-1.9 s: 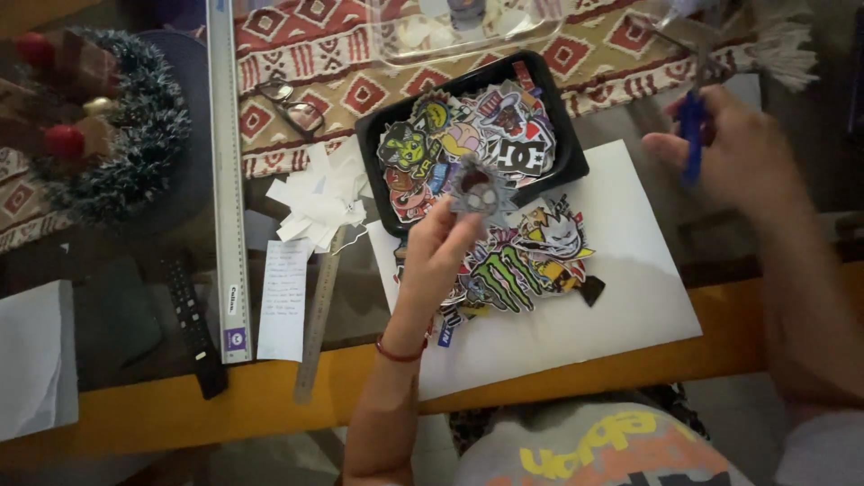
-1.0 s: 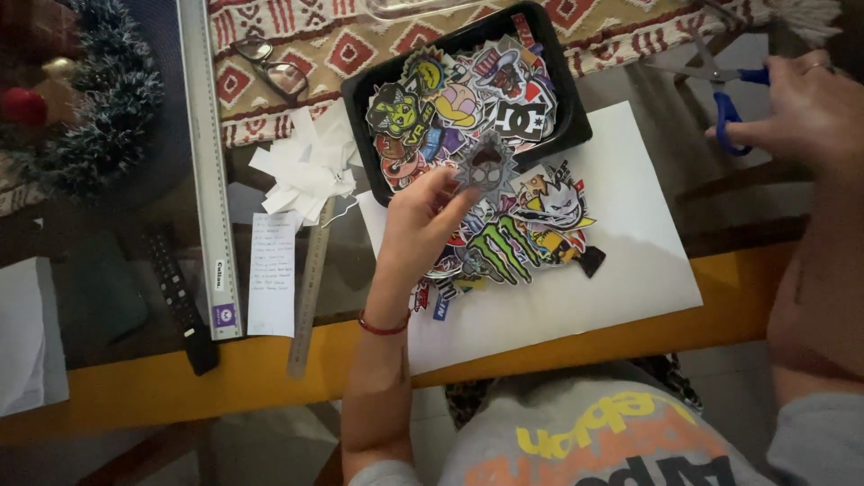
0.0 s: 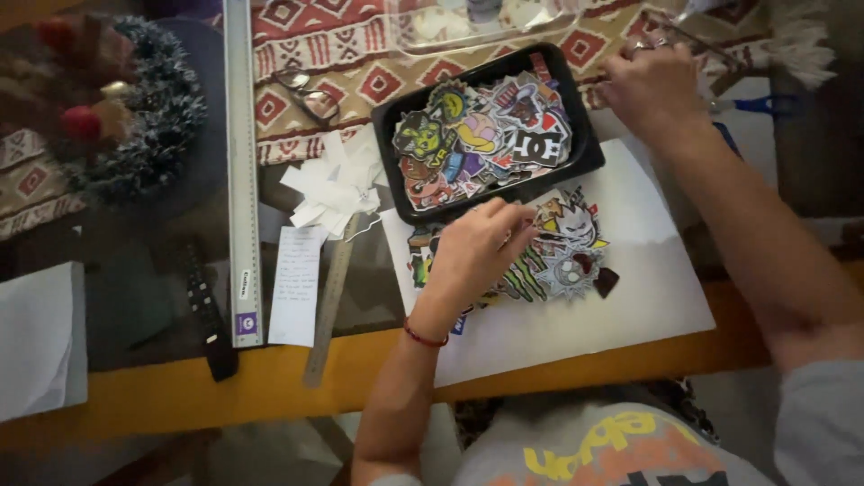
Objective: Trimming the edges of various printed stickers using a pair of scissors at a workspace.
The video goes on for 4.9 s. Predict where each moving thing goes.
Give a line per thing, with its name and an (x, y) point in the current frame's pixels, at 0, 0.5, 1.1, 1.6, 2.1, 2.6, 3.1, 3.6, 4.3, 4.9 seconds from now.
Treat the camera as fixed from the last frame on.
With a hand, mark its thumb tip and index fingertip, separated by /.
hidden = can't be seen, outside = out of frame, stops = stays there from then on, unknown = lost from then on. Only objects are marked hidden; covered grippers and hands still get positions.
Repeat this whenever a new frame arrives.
green VR46 sticker: (421, 138) (421, 138) (421, 138) (413, 141) (454, 189) (532, 199) (575, 192) (588, 213) (567, 204) (567, 204)
left hand: (534, 230)/(532, 218) (435, 172)/(440, 163) (357, 168)/(377, 154) (361, 168)/(382, 153) (452, 177)/(445, 164) (470, 186)/(483, 182) (436, 175)/(450, 171) stops
right hand: (610, 79)/(611, 66) (587, 387)/(538, 395) (439, 159)/(428, 142) (437, 146)/(422, 101) (488, 184)/(482, 147) (560, 182)/(554, 171) (606, 182)/(597, 173) (614, 202)/(605, 198) (573, 214)/(566, 198) (535, 238)/(539, 223)

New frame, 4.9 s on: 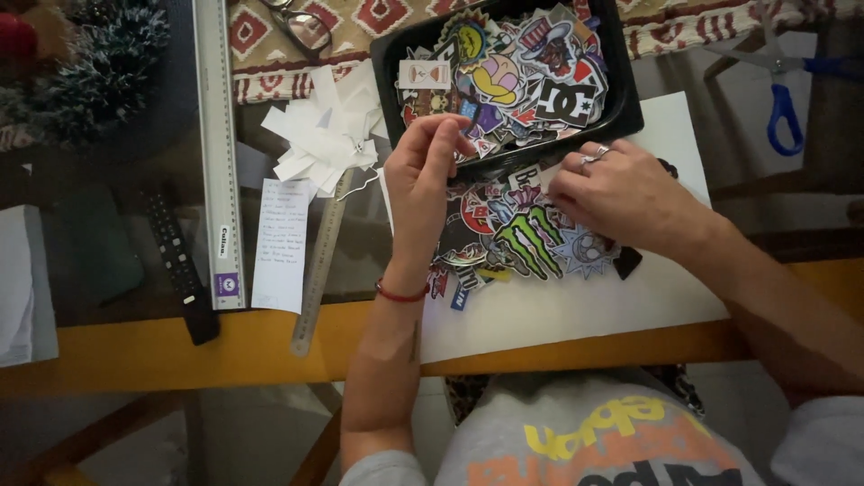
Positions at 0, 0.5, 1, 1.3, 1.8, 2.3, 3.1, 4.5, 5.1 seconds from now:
small white rectangular sticker: (424, 74) (424, 74) (424, 74) (424, 74) (424, 74) (424, 74) (416, 84) (667, 131) (665, 132)
left hand: (450, 125)/(469, 123) (451, 124)/(470, 123) (485, 141)/(486, 136) (625, 283)/(584, 278) (591, 267)/(546, 264) (598, 262)/(550, 260) (595, 255)/(569, 249) (529, 179)/(512, 192) (518, 172)/(511, 169)
right hand: (556, 206)/(561, 189) (553, 204)/(559, 190) (571, 167)/(575, 160) (450, 106)/(453, 95) (367, 95)/(346, 83) (424, 88)/(428, 54) (424, 97)/(428, 67) (655, 134)/(679, 124) (582, 121)/(592, 88)

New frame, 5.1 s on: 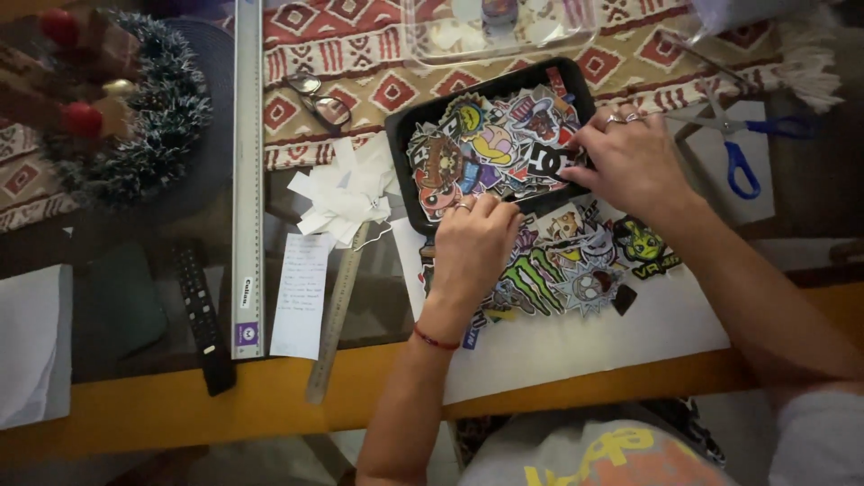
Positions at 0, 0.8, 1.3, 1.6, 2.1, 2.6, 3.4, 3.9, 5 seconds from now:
black DC logo sticker: (551, 161) (596, 155) (636, 206) (629, 200) (628, 212) stops
striped top hat character sticker: (537, 117) (537, 117) (537, 117) (537, 117) (537, 117) (532, 111) (530, 121) (602, 134) (601, 168)
right hand: (571, 175)/(577, 148) (624, 145)/(621, 149) (661, 191)/(655, 196) (653, 184)/(649, 186) (635, 171)/(643, 167) (533, 134)/(533, 93) (539, 104)/(540, 97) (625, 115)/(620, 119) (621, 149)/(619, 151)

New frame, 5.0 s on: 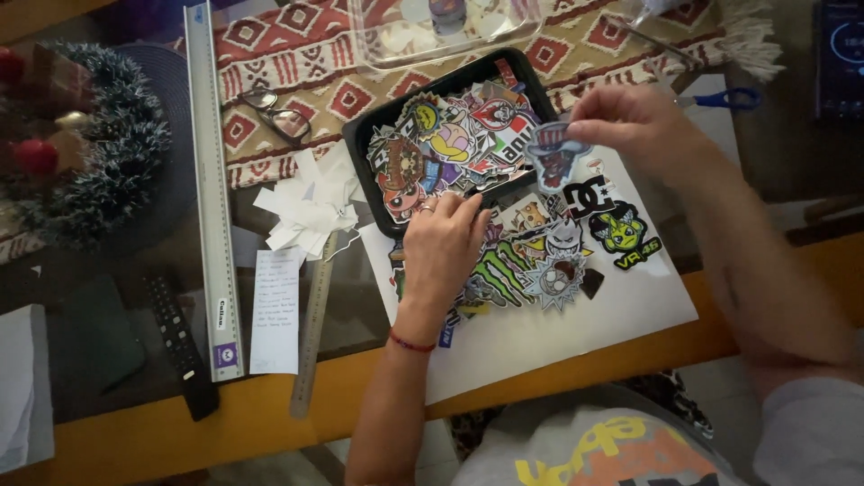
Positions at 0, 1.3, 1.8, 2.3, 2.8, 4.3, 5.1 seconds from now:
blue-handled scissors: (679, 101) (679, 101) (679, 101) (679, 101) (679, 101) (680, 106) (694, 119)
striped top hat character sticker: (555, 154) (493, 186) (492, 179) (495, 178) (496, 180) (500, 182) (493, 183)
left hand: (488, 214)/(479, 199) (479, 208)/(472, 229) (477, 201)/(473, 226) (479, 200)/(484, 217) stops
right hand: (571, 133)/(570, 136) (680, 77)/(677, 74) (572, 87)/(585, 80) (586, 89)/(595, 84) (576, 96)/(596, 87) (688, 141)/(723, 100) (718, 150)/(736, 136)

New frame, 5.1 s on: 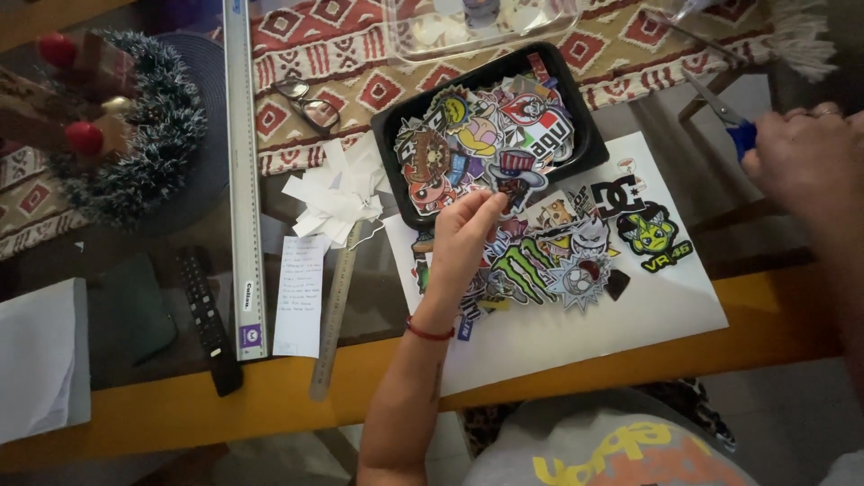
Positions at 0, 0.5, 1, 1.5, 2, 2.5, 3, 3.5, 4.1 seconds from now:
blue-handled scissors: (729, 119) (735, 118) (758, 112) (593, 159) (628, 161) (569, 224) stops
striped top hat character sticker: (514, 178) (519, 178) (525, 189) (551, 236) (524, 210) (517, 201) stops
left hand: (502, 199)/(509, 216) (505, 199)/(512, 215) (511, 208)/(509, 224) (524, 245)/(511, 253) (550, 227)/(547, 258) (537, 216)/(521, 257) (531, 219)/(534, 249) (519, 224)/(525, 247) (533, 223)/(533, 251)
right hand: (753, 152)/(774, 138) (754, 155)/(784, 140) (754, 166)/(788, 116) (570, 224)/(573, 191) (555, 210)/(581, 179) (555, 281)/(545, 258) (551, 280)/(548, 263) (546, 283)/(547, 261) (548, 288)/(552, 271)

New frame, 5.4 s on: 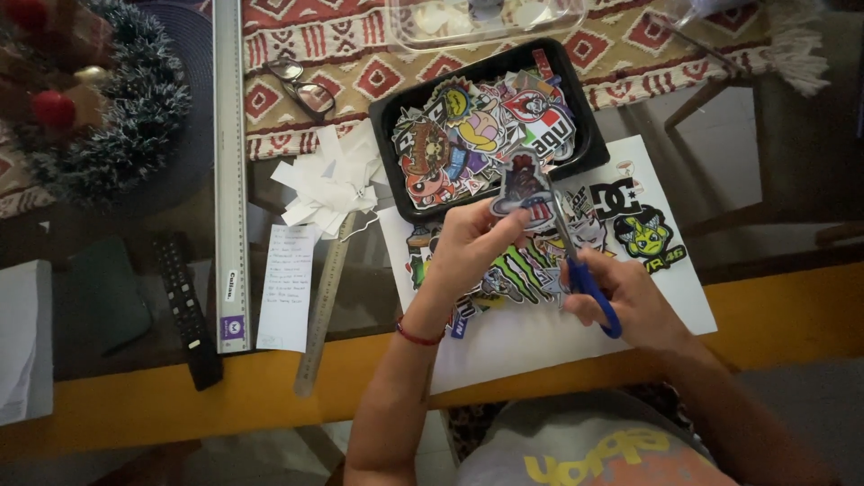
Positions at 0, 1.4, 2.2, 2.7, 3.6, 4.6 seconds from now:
blue-handled scissors: (568, 246) (576, 243) (590, 243) (599, 232) (598, 230) (595, 249)
striped top hat character sticker: (525, 192) (546, 205) (555, 219) (573, 242) (580, 243) (557, 232)
left hand: (526, 219)/(525, 237) (547, 229)/(546, 245) (534, 223)/(538, 244) (573, 258)/(569, 275) (585, 267)/(569, 298) (548, 239)/(538, 267)
right hand: (560, 301)/(565, 295) (563, 311)/(548, 285) (591, 319)/(565, 292) (598, 314)/(565, 291) (588, 318)/(569, 301) (587, 319)/(583, 294)

